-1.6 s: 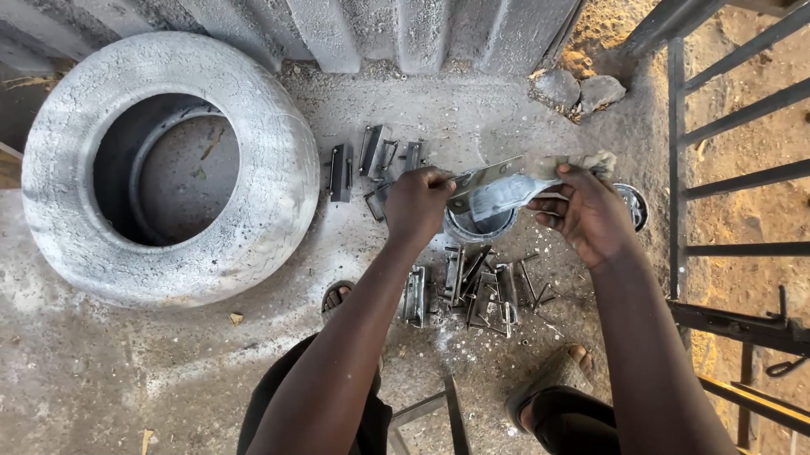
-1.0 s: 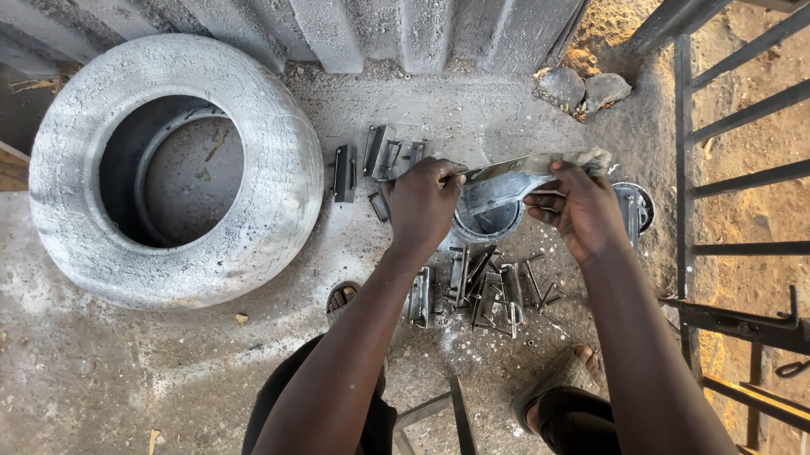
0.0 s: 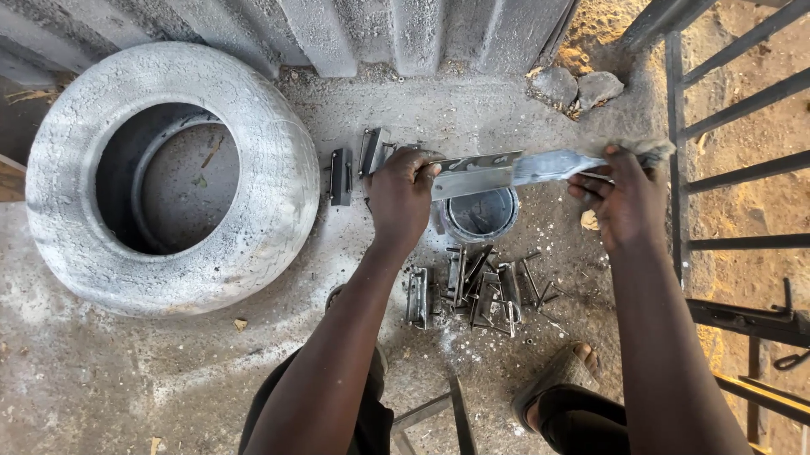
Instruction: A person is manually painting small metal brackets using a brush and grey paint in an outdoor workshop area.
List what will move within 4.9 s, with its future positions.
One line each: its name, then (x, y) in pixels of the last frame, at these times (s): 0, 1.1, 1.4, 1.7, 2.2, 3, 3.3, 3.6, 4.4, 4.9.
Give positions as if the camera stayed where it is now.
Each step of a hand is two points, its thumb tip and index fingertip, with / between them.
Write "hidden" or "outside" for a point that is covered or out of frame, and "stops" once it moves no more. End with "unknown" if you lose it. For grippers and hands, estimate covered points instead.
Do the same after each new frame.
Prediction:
paint brush with rag-wrapped handle: (592, 161) (571, 173) (571, 176) (581, 175) (552, 187) (579, 166) (569, 174) (622, 160) (628, 159) (567, 165)
metal angle bracket with holes: (476, 174) (485, 175) (487, 174) (485, 176) (497, 188) (495, 192) (488, 187) (480, 186) (482, 179) (492, 188)
left hand: (434, 168)/(441, 164) (451, 162)/(454, 158) (451, 160)/(456, 156) (449, 168)/(453, 162) (465, 174)/(470, 168) (459, 187)/(455, 174) (450, 173)/(452, 165) (439, 172)/(440, 162) (435, 164)/(433, 153) (452, 173)/(453, 163)
right hand: (607, 149)/(609, 154) (589, 160)/(596, 168) (588, 168)/(595, 168) (597, 168)/(600, 170) (573, 179)/(573, 183) (593, 178)/(594, 169) (577, 182)/(585, 171) (629, 170)/(633, 163) (636, 166)/(642, 165) (581, 174)/(590, 173)

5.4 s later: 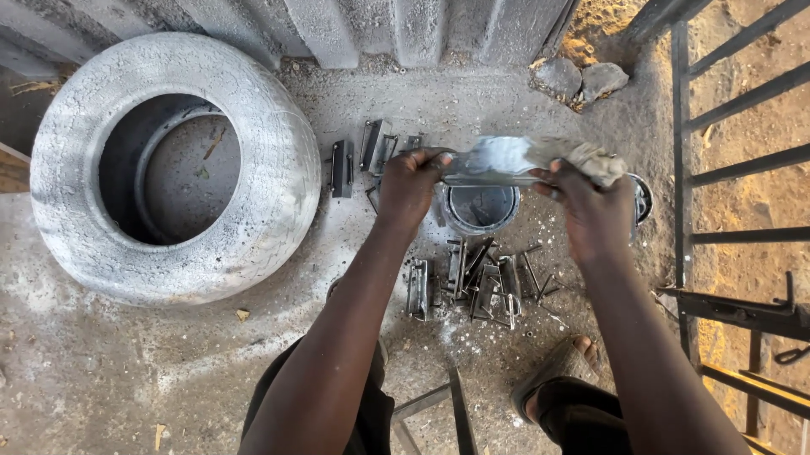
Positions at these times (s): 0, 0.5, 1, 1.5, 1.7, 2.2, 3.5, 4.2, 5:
paint brush with rag-wrapped handle: (544, 157) (536, 157) (580, 148) (576, 153) (627, 155) (532, 178) (636, 150) (540, 167) (640, 135)
metal angle bracket with holes: (485, 172) (482, 175) (480, 163) (487, 168) (480, 168) (488, 181) (478, 168) (489, 191) (470, 117)
left hand: (447, 157)/(448, 153) (446, 156)/(450, 153) (444, 156)/(444, 147) (448, 151)/(451, 144) (442, 153)/(444, 146) (455, 163)/(460, 161) (428, 172)/(427, 170) (450, 187)/(455, 188) (437, 168)/(435, 172)
right hand: (557, 172)/(566, 154) (549, 172)/(556, 158) (589, 157)/(596, 147) (590, 157)/(594, 151) (649, 152)/(650, 156) (549, 169)/(552, 176) (653, 146)/(660, 147) (558, 179)/(563, 149) (654, 137)/(661, 138)

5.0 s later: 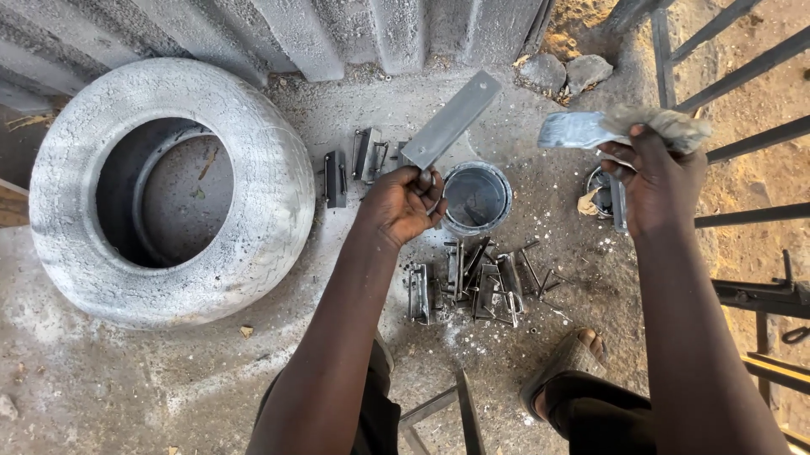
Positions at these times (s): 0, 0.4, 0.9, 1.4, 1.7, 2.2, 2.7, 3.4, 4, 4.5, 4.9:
paint brush with rag-wrapped handle: (618, 126) (590, 134) (590, 131) (567, 170) (586, 170) (601, 180) (598, 201) (567, 314) (561, 298) (570, 290) (559, 265)
metal angle bracket with holes: (451, 120) (454, 113) (466, 119) (392, 162) (405, 193) (393, 224) (411, 177) (476, 204) (472, 195) (459, 204) (470, 203)
U-shaped metal rod piece: (547, 281) (547, 281) (547, 281) (547, 281) (547, 281) (547, 281) (547, 281) (547, 281) (561, 264) (513, 236) (493, 227)
left hand: (422, 173)/(420, 176) (421, 168)/(421, 166) (426, 173)/(420, 169) (395, 167)/(402, 167) (412, 202)/(411, 197) (378, 168)/(370, 177) (390, 168)/(386, 168) (457, 191)/(457, 194) (436, 166)/(438, 169) (435, 163)/(434, 175) (448, 161)/(447, 167)
right hand: (631, 127)/(639, 127) (595, 137)/(605, 135) (597, 132)/(602, 135) (563, 162)/(563, 169) (586, 158)/(593, 150) (596, 170)/(602, 172) (584, 183)/(601, 153) (557, 264)/(559, 278) (560, 251)/(567, 249) (541, 245)/(533, 232) (520, 234)/(512, 227)

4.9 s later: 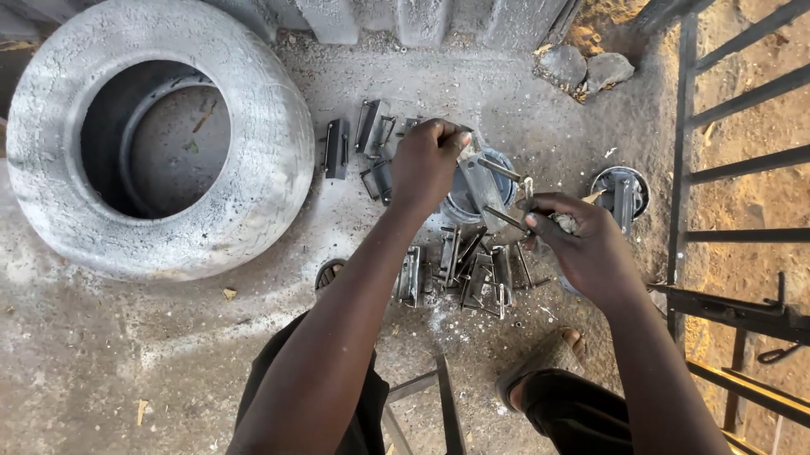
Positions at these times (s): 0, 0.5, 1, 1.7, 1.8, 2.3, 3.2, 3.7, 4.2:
paint brush with rag-wrapped handle: (568, 253) (558, 227) (548, 222) (549, 215) (587, 235) (569, 208) (604, 183) (615, 175) (598, 175)
metal angle bracket with holes: (481, 181) (480, 184) (479, 188) (492, 186) (484, 182) (501, 187) (473, 157) (483, 167) (467, 159)
U-shaped metal rod piece: (515, 198) (503, 196) (496, 193) (497, 191) (491, 187) (514, 195) (472, 162) (478, 168) (464, 154)
left hand: (465, 133)/(462, 140) (468, 136)/(466, 142) (455, 134)/(453, 139) (470, 135)/(469, 141) (464, 136)/(462, 147) (484, 144)/(481, 152) (447, 120)/(449, 128) (452, 124)/(453, 127) (424, 117)/(426, 118)
right hand: (532, 217)/(524, 209) (528, 217)/(517, 207) (526, 213)/(514, 206) (527, 203)/(525, 191) (572, 181)/(584, 165) (529, 208)/(540, 208) (642, 168)/(628, 168) (636, 161)/(649, 163) (618, 162)/(627, 165)

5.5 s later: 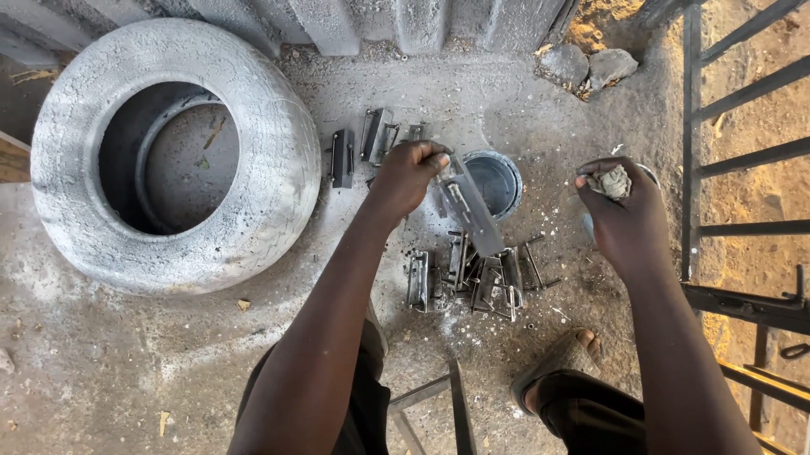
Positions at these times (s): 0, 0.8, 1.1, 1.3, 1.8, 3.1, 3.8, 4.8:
paint brush with rag-wrapped handle: (607, 193) (578, 189) (628, 199) (599, 221) hidden (615, 225) (607, 206) (597, 210)
metal angle bracket with holes: (468, 206) (465, 202) (439, 222) (451, 210) (468, 177) (497, 184) (525, 181) (533, 187)
U-shaped metal rod piece: (458, 201) (460, 198) hidden hidden hidden (485, 189) (510, 190) (517, 194)
U-shaped metal rod piece: (535, 263) (535, 263) (535, 263) (535, 263) (535, 263) (596, 203) (587, 193) (579, 199)
left hand: (445, 155)/(451, 154) (445, 154)/(447, 159) (442, 198)/(440, 192) (445, 177)/(448, 175) (456, 159)/(457, 155) (485, 153)/(491, 155) (508, 156)/(515, 155) (521, 157)/(528, 154)
right hand: (584, 194)/(581, 183) (552, 196)/(554, 187) (595, 187)/(606, 184) (582, 234)/(594, 227) (543, 268)/(547, 268) (587, 225)/(592, 208) (589, 217)/(583, 201) (582, 225)/(577, 204)

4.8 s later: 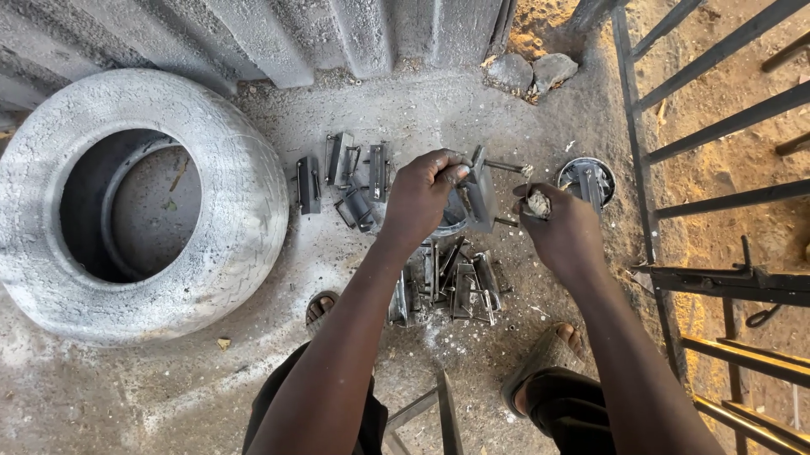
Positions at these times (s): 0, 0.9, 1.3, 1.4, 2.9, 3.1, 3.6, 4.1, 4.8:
paint brush with rag-wrapped handle: (538, 205) (520, 210) (490, 225) (488, 225) (528, 193) (521, 192) (514, 195) (519, 194) (503, 201)
metal angle bracket with holes: (477, 190) (481, 202) (474, 202) (473, 204) (509, 187) (504, 181) (496, 182) (501, 179) (484, 184)
U-shaped metal rod piece: (463, 198) (468, 206) (464, 209) (464, 211) (504, 184) (499, 181) (490, 185) (496, 181) (479, 190)
U-shaped metal rod piece: (513, 196) (499, 202) (483, 199) (482, 199) (521, 157) (515, 153) (509, 160) (516, 158) (498, 166)
left hand: (461, 163)/(468, 160) (465, 168)/(471, 171) (464, 171)/(466, 173) (467, 174)/(467, 177) (489, 204)/(475, 211) (484, 201)/(475, 210) (484, 198)/(473, 204) (482, 196)/(478, 191) (472, 198)/(465, 199)
right hand: (526, 221)/(520, 201) (500, 213)/(505, 200) (470, 233)/(485, 202) (464, 238)/(485, 203) (488, 198)/(529, 193) (484, 197)/(528, 189) (484, 202)/(522, 192) (481, 194)/(520, 194) (477, 215)/(505, 200)

